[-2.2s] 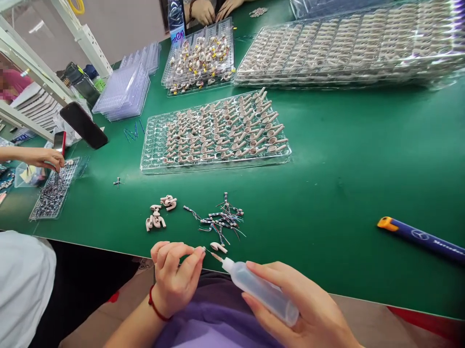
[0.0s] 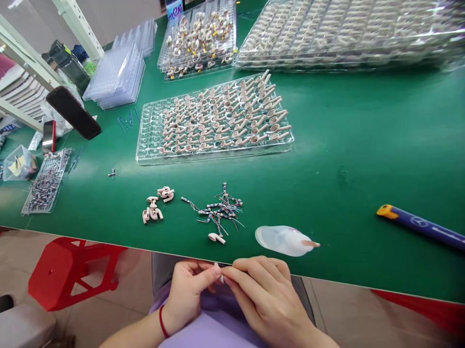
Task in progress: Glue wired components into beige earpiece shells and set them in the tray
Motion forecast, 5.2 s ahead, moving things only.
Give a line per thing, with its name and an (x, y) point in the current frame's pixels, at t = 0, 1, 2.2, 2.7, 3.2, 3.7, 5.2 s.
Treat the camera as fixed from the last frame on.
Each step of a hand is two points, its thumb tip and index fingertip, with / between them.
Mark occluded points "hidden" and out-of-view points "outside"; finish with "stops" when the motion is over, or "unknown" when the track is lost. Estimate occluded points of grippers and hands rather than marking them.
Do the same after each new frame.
beige earpiece shell with wired component: (219, 273) (215, 270) (156, 107) (154, 100) hidden hidden hidden
left hand: (222, 269)/(222, 277) (217, 277)/(215, 270) (158, 108)/(157, 103) (148, 99)/(153, 104) (161, 175)/(162, 172) (163, 189)/(168, 188) (161, 185)/(162, 186)

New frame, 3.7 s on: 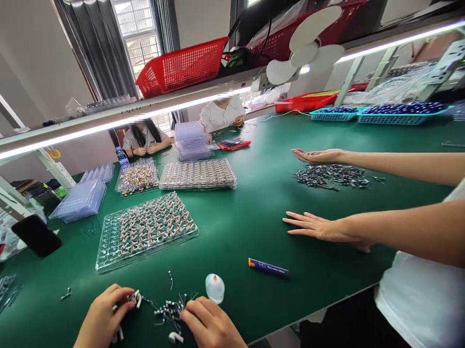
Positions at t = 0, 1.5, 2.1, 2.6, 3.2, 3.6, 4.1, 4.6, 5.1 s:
beige earpiece shell: hidden hidden hidden (130, 306) (137, 303) outside outside outside outside
small dark wired component: hidden hidden (199, 321) (195, 326) (198, 329) outside outside outside outside
left hand: (132, 297)/(138, 296) (130, 293)/(132, 294) (129, 302)/(132, 305) (132, 302)/(132, 304) (143, 308)/(142, 301) outside outside outside outside
right hand: (191, 317)/(181, 318) (211, 320)/(195, 315) (212, 331)/(199, 331) (210, 332)/(198, 330) (211, 336)/(201, 332) outside outside outside outside

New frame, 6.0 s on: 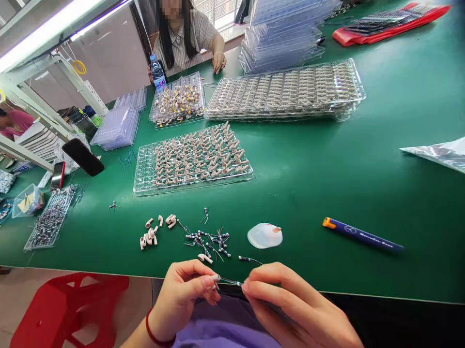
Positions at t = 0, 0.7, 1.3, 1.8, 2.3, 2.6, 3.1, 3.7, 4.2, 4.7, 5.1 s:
translucent glue bottle: (264, 235) (264, 235) (264, 235) (264, 235) (264, 235) (264, 235) (250, 296) (248, 301) stops
beige earpiece shell: (216, 278) (225, 290) (229, 292) (232, 296) (233, 297) (202, 271) stops
small dark wired component: (236, 283) (235, 289) (238, 292) (239, 295) (238, 296) hidden hidden hidden hidden hidden hidden
left hand: (217, 280)/(216, 282) (226, 290)/(224, 291) (233, 296)/(230, 296) (238, 302)/(228, 299) (237, 301)/(227, 301) (196, 275)/(202, 273) stops
right hand: (257, 294)/(245, 298) (249, 290)/(243, 293) (245, 293)/(244, 295) (241, 295)/(240, 300) (240, 297)/(238, 298) (262, 248)/(284, 224) (255, 308)/(247, 276) (250, 312)/(239, 286) stops

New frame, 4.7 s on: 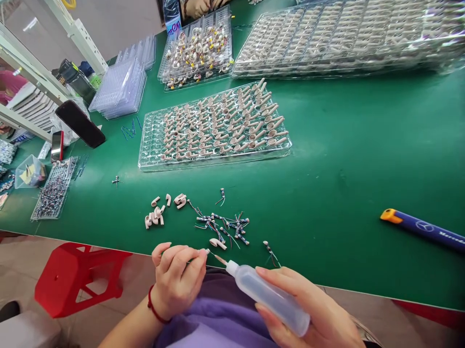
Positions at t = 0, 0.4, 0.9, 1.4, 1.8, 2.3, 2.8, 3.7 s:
translucent glue bottle: (268, 295) (268, 295) (309, 267) (306, 219) stops
beige earpiece shell: (206, 252) (207, 252) (207, 252) (217, 286) (223, 279) (224, 278) (225, 277) (227, 282)
left hand: (201, 255)/(207, 256) (201, 255)/(207, 257) (199, 255)/(207, 255) (221, 285)/(217, 290) (227, 279)/(226, 287) (229, 277)/(226, 285) (230, 275)/(225, 283) (231, 285)/(230, 285)
right hand: (265, 298)/(254, 274) (265, 298)/(255, 274) (291, 278)/(298, 246) (293, 238)/(323, 215) (243, 286)/(228, 282) (240, 282)/(230, 284) (240, 280)/(230, 285) (245, 284)/(230, 286)

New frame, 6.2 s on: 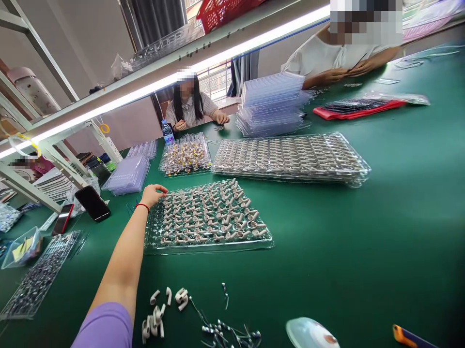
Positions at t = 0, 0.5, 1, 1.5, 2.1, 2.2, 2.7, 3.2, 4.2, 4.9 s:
beige earpiece shell: (181, 294) (181, 294) (186, 292) (180, 280) outside outside outside outside outside outside

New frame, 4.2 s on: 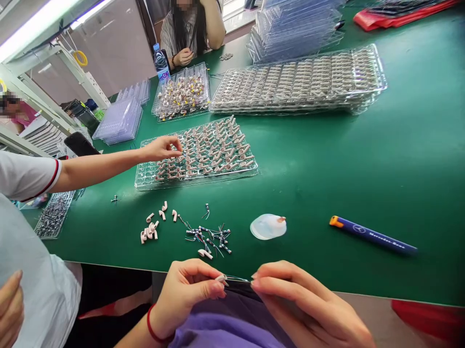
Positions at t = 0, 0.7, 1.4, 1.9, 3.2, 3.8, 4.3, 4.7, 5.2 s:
small dark wired component: (247, 281) (241, 284) (242, 287) (241, 284) (241, 285) (239, 291) (242, 301) stops
beige earpiece shell: (221, 279) (227, 286) (231, 287) (230, 285) (233, 294) (232, 302) (238, 301) stops
left hand: (227, 289)/(224, 283) (230, 294)/(229, 288) (233, 295)/(231, 290) (232, 293)/(231, 289) (236, 290)/(237, 298) (236, 291)/(234, 303) (244, 303)/(245, 310) stops
right hand: (266, 294)/(254, 293) (257, 288)/(247, 290) (247, 291)/(241, 282) (250, 284)/(240, 279) (247, 282)/(242, 290) (239, 287)/(237, 298) (245, 296)/(239, 305) (244, 300)/(236, 304) (242, 299)/(236, 302)

